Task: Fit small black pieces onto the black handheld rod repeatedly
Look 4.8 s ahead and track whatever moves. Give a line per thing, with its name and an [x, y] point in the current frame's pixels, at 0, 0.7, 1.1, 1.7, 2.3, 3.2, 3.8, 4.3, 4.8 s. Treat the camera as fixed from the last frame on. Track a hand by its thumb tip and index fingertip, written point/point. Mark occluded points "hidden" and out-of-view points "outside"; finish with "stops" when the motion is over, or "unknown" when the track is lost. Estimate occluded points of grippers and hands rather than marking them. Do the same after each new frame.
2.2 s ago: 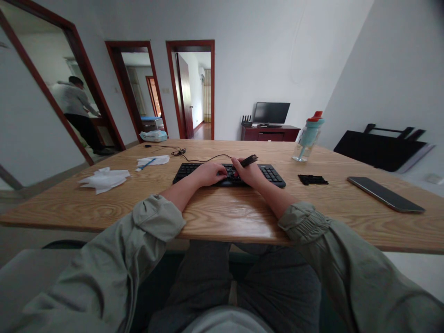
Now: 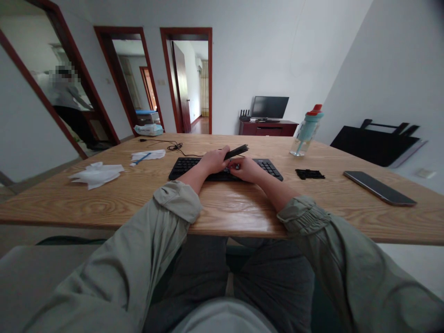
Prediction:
black handheld rod: [236, 152] [232, 155] [216, 146] [248, 153] stops
left hand: [228, 161]/[228, 154] [225, 161]/[225, 156] [210, 154]/[210, 149] [228, 164]/[233, 155] [225, 162]/[226, 157] [223, 168]/[228, 162] [223, 166]/[227, 164] [223, 174]/[227, 167] [220, 168]/[223, 168]
right hand: [231, 170]/[227, 170] [229, 173]/[224, 171] [229, 173]/[225, 170] [237, 150]/[236, 156] [237, 152]/[236, 153] [236, 150]/[233, 158] [234, 152]/[239, 165] [237, 149]/[239, 162] [239, 148]/[241, 161]

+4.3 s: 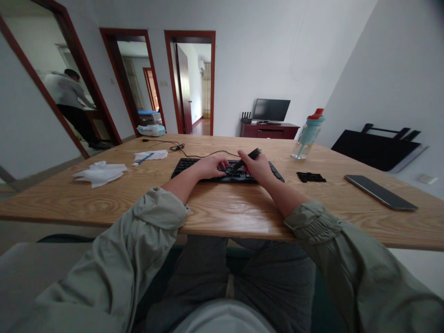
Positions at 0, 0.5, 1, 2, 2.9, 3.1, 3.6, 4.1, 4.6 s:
black handheld rod: [250, 156] [251, 157] [249, 157] [250, 157] [248, 158] [249, 158] [251, 158] [248, 154] [241, 153]
left hand: [224, 175]/[229, 168] [222, 169]/[225, 169] [225, 170]/[226, 169] [225, 172]/[227, 173] [224, 172]/[226, 173] [224, 172]/[225, 172] [225, 172]/[225, 169] [239, 167]/[240, 163] [236, 166]/[237, 161]
right hand: [239, 151]/[241, 164] [241, 150]/[242, 163] [240, 150]/[242, 163] [237, 156]/[242, 166] [235, 163]/[240, 163] [235, 164]/[241, 163] [239, 167]/[242, 164] [239, 159]/[241, 158] [236, 173]/[232, 173]

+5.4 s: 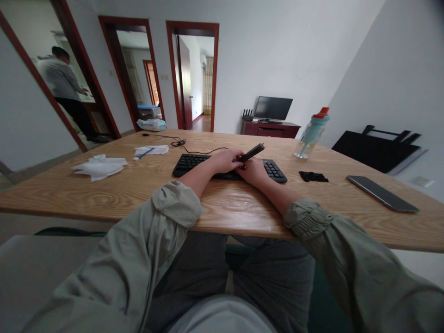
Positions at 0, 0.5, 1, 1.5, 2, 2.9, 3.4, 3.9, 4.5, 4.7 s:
black handheld rod: [250, 154] [233, 145] [233, 145] [238, 150] [236, 151] [227, 144] [206, 129] [188, 126] [196, 133] [196, 133]
small black keycap: hidden hidden [240, 169] [240, 169] hidden hidden hidden hidden [314, 181] [315, 182]
left hand: [241, 165]/[245, 160] [235, 160]/[236, 153] [237, 153]/[236, 150] [240, 155]/[235, 154] [238, 155]/[231, 151] [233, 148]/[227, 147] [214, 129]/[209, 129] [197, 127]/[192, 131] [204, 134]/[199, 136] [203, 134]/[199, 136]
right hand: [236, 167]/[238, 164] [234, 165]/[234, 166] [236, 170]/[232, 169] [234, 171]/[232, 170] [232, 172]/[229, 171] [231, 171]/[227, 170] [258, 147]/[253, 144] [332, 170]/[329, 174] [313, 181]/[313, 181] [317, 181]/[317, 182]

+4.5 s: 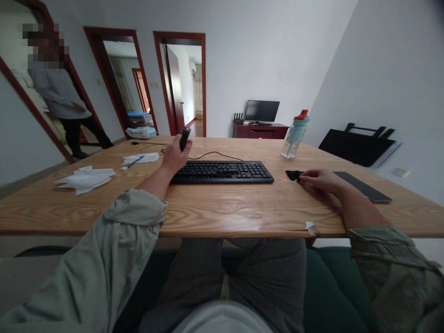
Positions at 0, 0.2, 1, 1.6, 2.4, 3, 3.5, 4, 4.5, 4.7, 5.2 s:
black handheld rod: [184, 141] [184, 141] [186, 141] [219, 153] [246, 153] [237, 160] [237, 161] [236, 161] [230, 164] stops
left hand: [191, 141]/[187, 143] [191, 141]/[187, 143] [191, 143]/[188, 144] [217, 163]/[222, 155] [220, 161]/[224, 159] [211, 164]/[213, 162] [211, 165]/[213, 164] [211, 166]/[213, 165] stops
right hand: [299, 180]/[300, 180] [303, 180]/[302, 181] [297, 180]/[300, 182] [222, 158]/[224, 157] [234, 149]/[236, 155] [222, 162]/[224, 164] [222, 162]/[224, 165] [221, 163]/[223, 166] [214, 166]/[220, 169] stops

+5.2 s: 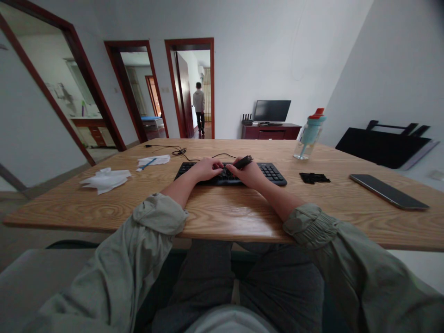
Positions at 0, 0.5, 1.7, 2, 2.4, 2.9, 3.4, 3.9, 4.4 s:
left hand: [222, 171]/[223, 170] [221, 171]/[222, 169] [221, 175]/[223, 176] [222, 175]/[225, 177] [222, 175]/[223, 177] [223, 176]/[226, 177] [221, 175]/[223, 177] [223, 177]/[224, 178] [232, 171]/[233, 165]

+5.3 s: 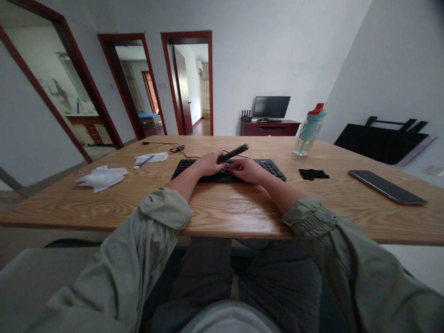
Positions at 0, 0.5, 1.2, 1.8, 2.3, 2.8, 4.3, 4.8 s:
black handheld rod: [233, 154] [227, 155] [226, 161] [226, 161] [225, 160] [219, 153] [189, 140] [189, 143]
small black keycap: hidden hidden hidden hidden hidden [229, 170] [317, 164] [321, 179]
left hand: [227, 165]/[224, 163] [221, 163]/[222, 160] [220, 164]/[219, 160] [221, 165]/[220, 161] [221, 165]/[220, 161] [218, 158]/[217, 157] [192, 148]/[192, 146] [191, 151]/[192, 149]
right hand: [233, 171]/[231, 173] [232, 172]/[230, 174] [225, 175]/[219, 173] [226, 176]/[218, 172] [224, 174]/[218, 172] [224, 171]/[220, 168] [312, 165]/[313, 164] [322, 183]/[322, 182]

